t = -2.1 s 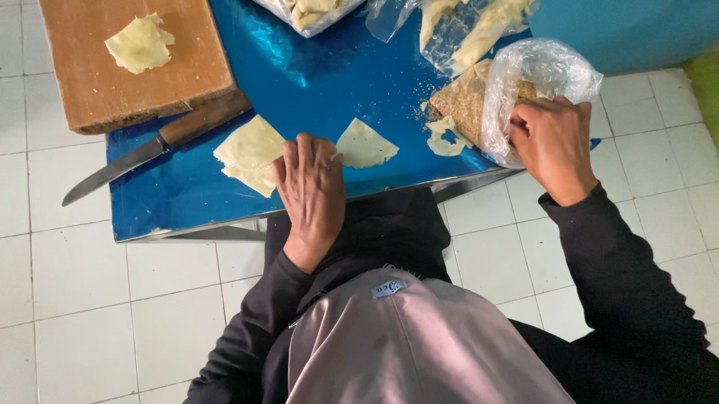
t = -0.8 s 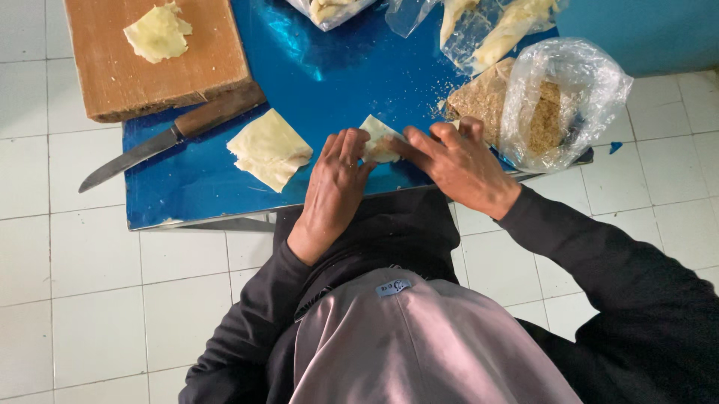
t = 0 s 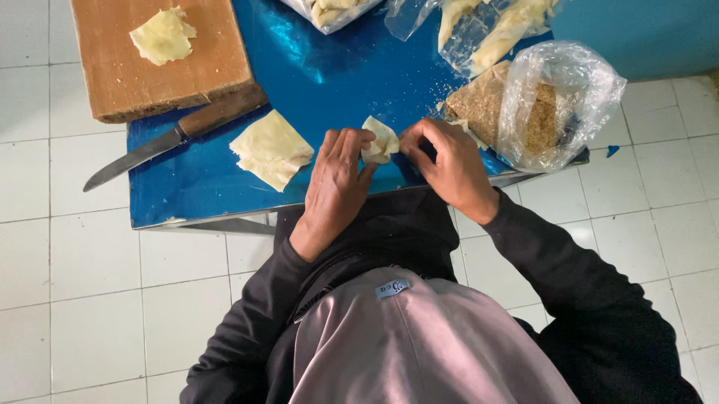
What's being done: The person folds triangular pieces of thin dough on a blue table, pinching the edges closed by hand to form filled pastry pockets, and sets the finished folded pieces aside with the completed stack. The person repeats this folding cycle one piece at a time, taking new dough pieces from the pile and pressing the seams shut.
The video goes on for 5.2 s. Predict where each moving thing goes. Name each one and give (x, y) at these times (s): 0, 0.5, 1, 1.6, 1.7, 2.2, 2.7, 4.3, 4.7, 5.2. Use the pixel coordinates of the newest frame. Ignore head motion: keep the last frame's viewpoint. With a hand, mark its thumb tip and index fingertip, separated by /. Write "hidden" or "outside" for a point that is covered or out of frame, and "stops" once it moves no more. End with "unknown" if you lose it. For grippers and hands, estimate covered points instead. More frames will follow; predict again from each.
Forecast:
thin triangular dough wrapper: (380, 141) (376, 144) (377, 136) (376, 134) (377, 134) (376, 134) (373, 128) (320, 11) hidden hidden
thin triangular dough wrapper: hidden hidden hidden hidden hidden hidden hidden (284, 142) (281, 123) (370, 125)
left hand: (373, 168)/(371, 139) (378, 174)/(372, 136) (370, 143)/(370, 143) (375, 147)/(370, 146) (376, 145)/(370, 142) (372, 133)/(367, 133) (367, 140)/(366, 123) (252, 142)/(244, 143) (258, 126)/(263, 125) (291, 141)/(287, 126)
right hand: (407, 148)/(409, 142) (397, 161)/(390, 140) (390, 136)/(395, 133) (385, 152)/(388, 143) (385, 151)/(389, 143) (385, 143)/(389, 134) (390, 133)/(387, 125) (316, 77)/(315, 69) (290, 128)/(296, 123) (395, 131)/(383, 123)

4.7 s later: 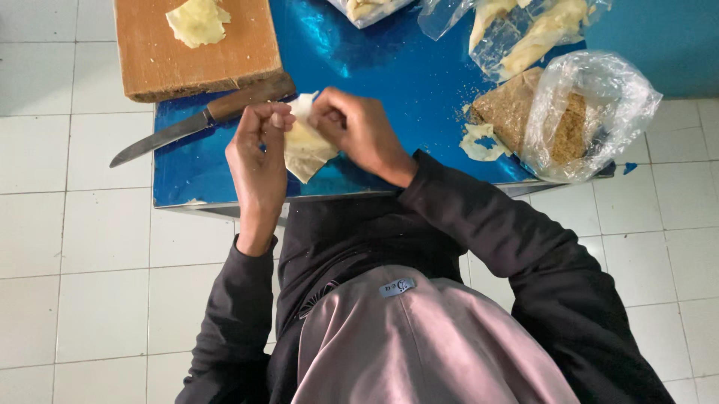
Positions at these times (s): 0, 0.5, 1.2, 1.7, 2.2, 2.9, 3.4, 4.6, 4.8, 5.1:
thin triangular dough wrapper: (303, 114) (391, 123) (399, 133) (399, 133) (399, 133) (399, 133) (407, 131) (391, 133) stops
left hand: (281, 115)/(285, 115) (312, 133)/(310, 117) (390, 170)/(393, 138) (392, 171)/(394, 139) (392, 174)/(392, 142) (388, 169)/(386, 141) (430, 152)/(428, 133) (386, 151)/(381, 126) (387, 160)/(381, 144) (385, 144)/(378, 136)
right hand: (311, 120)/(318, 116) (416, 131)/(404, 122) (519, 50)/(488, 47) (510, 52)/(473, 62) (433, 124)/(404, 110) (515, 104)/(493, 107) (550, 141)/(555, 138) (392, 135)/(396, 133) (396, 139)/(397, 135) (406, 143)/(397, 135)

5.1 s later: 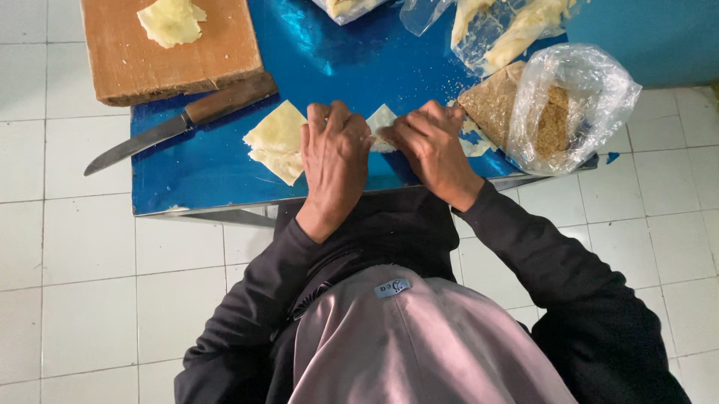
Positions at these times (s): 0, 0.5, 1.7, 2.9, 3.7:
left hand: (371, 141)/(364, 134) (364, 136)/(357, 132) (373, 120)/(375, 114) (385, 158)/(385, 133) (373, 127)/(376, 126)
right hand: (392, 140)/(383, 132) (392, 140)/(392, 134) (440, 152)/(405, 138) (400, 133)/(403, 131) (390, 138)/(388, 131)

